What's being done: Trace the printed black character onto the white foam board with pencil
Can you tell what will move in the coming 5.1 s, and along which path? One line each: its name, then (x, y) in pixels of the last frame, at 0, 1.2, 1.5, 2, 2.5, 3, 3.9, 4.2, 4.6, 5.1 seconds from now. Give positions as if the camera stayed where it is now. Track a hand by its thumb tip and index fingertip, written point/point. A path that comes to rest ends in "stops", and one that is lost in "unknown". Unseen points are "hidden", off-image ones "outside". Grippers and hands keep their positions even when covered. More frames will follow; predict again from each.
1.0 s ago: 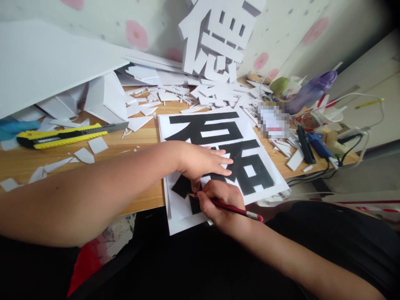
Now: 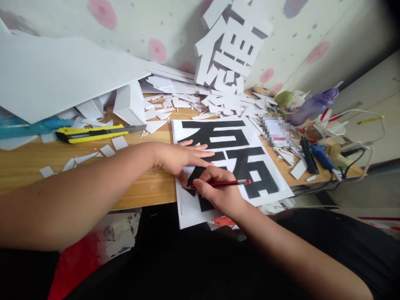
red and black pencil: (219, 184) (228, 193) (222, 183) (216, 182) (218, 183) (219, 182) (222, 173) (224, 171) (224, 169) (224, 166)
left hand: (184, 182)/(213, 168) (182, 180)/(211, 168) (182, 181)/(212, 168) (177, 188)/(207, 158) (177, 194)/(207, 157) (178, 194)/(207, 157) (182, 192)/(207, 158) (182, 192)/(206, 154) (182, 191)/(202, 151) (183, 185)/(203, 151)
right hand: (194, 182)/(205, 191) (205, 191)/(218, 200) (198, 181)/(208, 189) (192, 182)/(201, 190) (193, 179)/(203, 189) (194, 180)/(205, 188) (199, 172)/(209, 179) (201, 167)/(213, 175) (204, 164)/(214, 170) (205, 161)/(212, 168)

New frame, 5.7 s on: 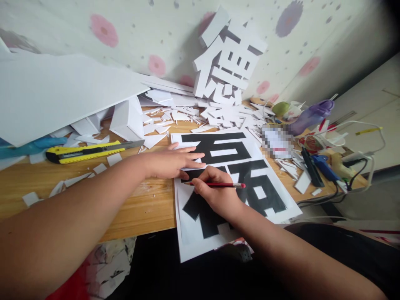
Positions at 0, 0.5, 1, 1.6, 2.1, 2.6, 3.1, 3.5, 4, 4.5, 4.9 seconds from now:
red and black pencil: (214, 185) (210, 196) (220, 190) (227, 186) (252, 195) (248, 204) (252, 207) (249, 202) (246, 187) (244, 190) (244, 194)
left hand: (186, 176)/(204, 169) (186, 178)/(204, 169) (182, 177)/(204, 169) (183, 176)/(203, 169) (185, 174)/(201, 178) (184, 171)/(199, 178) (184, 171)/(199, 178) (185, 170)/(201, 177) (185, 171)/(202, 178) (184, 175)/(202, 178) (193, 185)/(202, 180)
right hand: (196, 181)/(204, 189) (190, 186)/(199, 196) (200, 182)/(209, 191) (205, 178)/(215, 188) (227, 189)/(237, 199) (224, 194)/(234, 206) (227, 202)/(239, 214) (226, 193)/(233, 205) (224, 178)/(230, 187) (223, 179)/(227, 189) (221, 185)/(226, 194)

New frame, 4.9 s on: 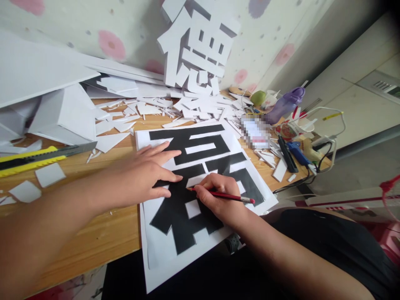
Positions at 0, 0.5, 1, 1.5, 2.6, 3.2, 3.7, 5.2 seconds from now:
red and black pencil: (221, 195) (223, 196) (233, 191) (238, 189) (231, 187) (233, 182) (236, 173) (236, 165)
left hand: (167, 191)/(177, 182) (161, 197)/(182, 191) (159, 196)/(182, 190) (161, 197)/(184, 190) (170, 205)/(186, 188) (163, 190)/(184, 188) (176, 198)/(189, 185) (187, 216)/(196, 187)
right hand: (196, 188)/(202, 198) (198, 187)/(203, 198) (212, 182)/(221, 194) (217, 179)/(226, 191) (210, 175)/(217, 187) (215, 171)/(223, 181) (221, 161)/(228, 168) (216, 164)/(225, 170)

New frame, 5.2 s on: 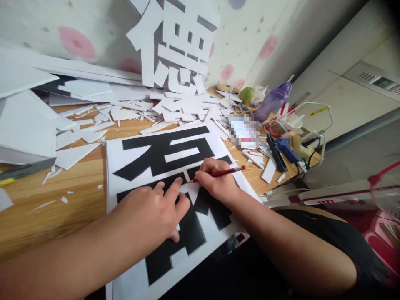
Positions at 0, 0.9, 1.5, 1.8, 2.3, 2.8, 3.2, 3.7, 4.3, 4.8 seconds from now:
red and black pencil: (218, 173) (225, 193) (228, 187) (220, 181) (153, 171) (150, 169) (155, 171) (151, 203) (147, 208) (149, 206)
left hand: (171, 230)/(179, 198) (169, 229)/(183, 195) (167, 228)/(180, 195) (182, 253)/(185, 194) (190, 254)/(193, 192) (191, 258)/(191, 195) (160, 274)/(170, 208) (163, 273)/(172, 206) (167, 275)/(169, 210) (166, 273)/(159, 215)
right hand: (197, 173)/(206, 179) (201, 190)/(212, 198) (202, 188)/(214, 197) (199, 176)/(210, 185) (114, 184)/(144, 179) (113, 181)/(145, 176) (115, 186)/(145, 179) (121, 201)/(133, 202) (128, 210)/(132, 213) (131, 207)/(133, 212)

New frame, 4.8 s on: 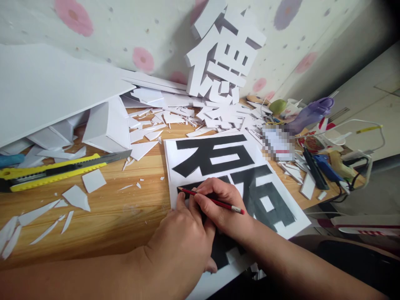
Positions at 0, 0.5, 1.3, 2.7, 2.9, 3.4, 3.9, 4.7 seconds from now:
red and black pencil: (211, 200) (214, 201) (228, 199) (258, 191) (256, 191) (268, 189) (214, 190) (216, 194)
left hand: (212, 267)/(201, 211) (209, 266)/(204, 208) (205, 268)/(206, 208) (186, 251)/(207, 206) (188, 249)/(206, 206) (193, 252)/(205, 204) (204, 265)/(205, 209) (202, 272)/(210, 226)
right hand: (195, 198)/(198, 203) (200, 199)/(202, 205) (213, 192)/(216, 200) (247, 186)/(249, 194) (247, 186)/(250, 194) (255, 178)/(255, 186) (191, 189)/(201, 192) (196, 194)/(207, 201)

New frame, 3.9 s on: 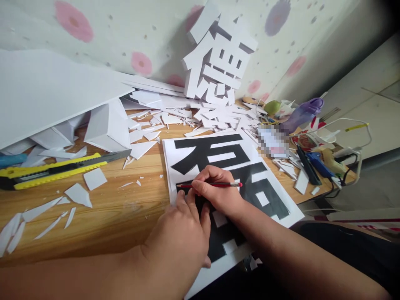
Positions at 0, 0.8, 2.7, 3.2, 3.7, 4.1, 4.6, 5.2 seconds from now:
red and black pencil: (211, 185) (212, 189) (230, 185) (229, 209) (231, 217) (232, 225) (232, 235) (230, 240)
left hand: (202, 259)/(202, 205) (201, 265)/(208, 222) (190, 195)/(194, 203) (187, 189)/(188, 200) (185, 194)/(188, 199) (186, 202)/(190, 198) (184, 206)/(193, 195) (185, 213)/(190, 198)
right hand: (188, 184)/(198, 187) (193, 189)/(204, 195) (213, 185)/(221, 192) (209, 201)/(220, 212) (209, 210)/(218, 221) (208, 222)/(222, 232) (208, 233)/(225, 241) (207, 244)/(221, 251)

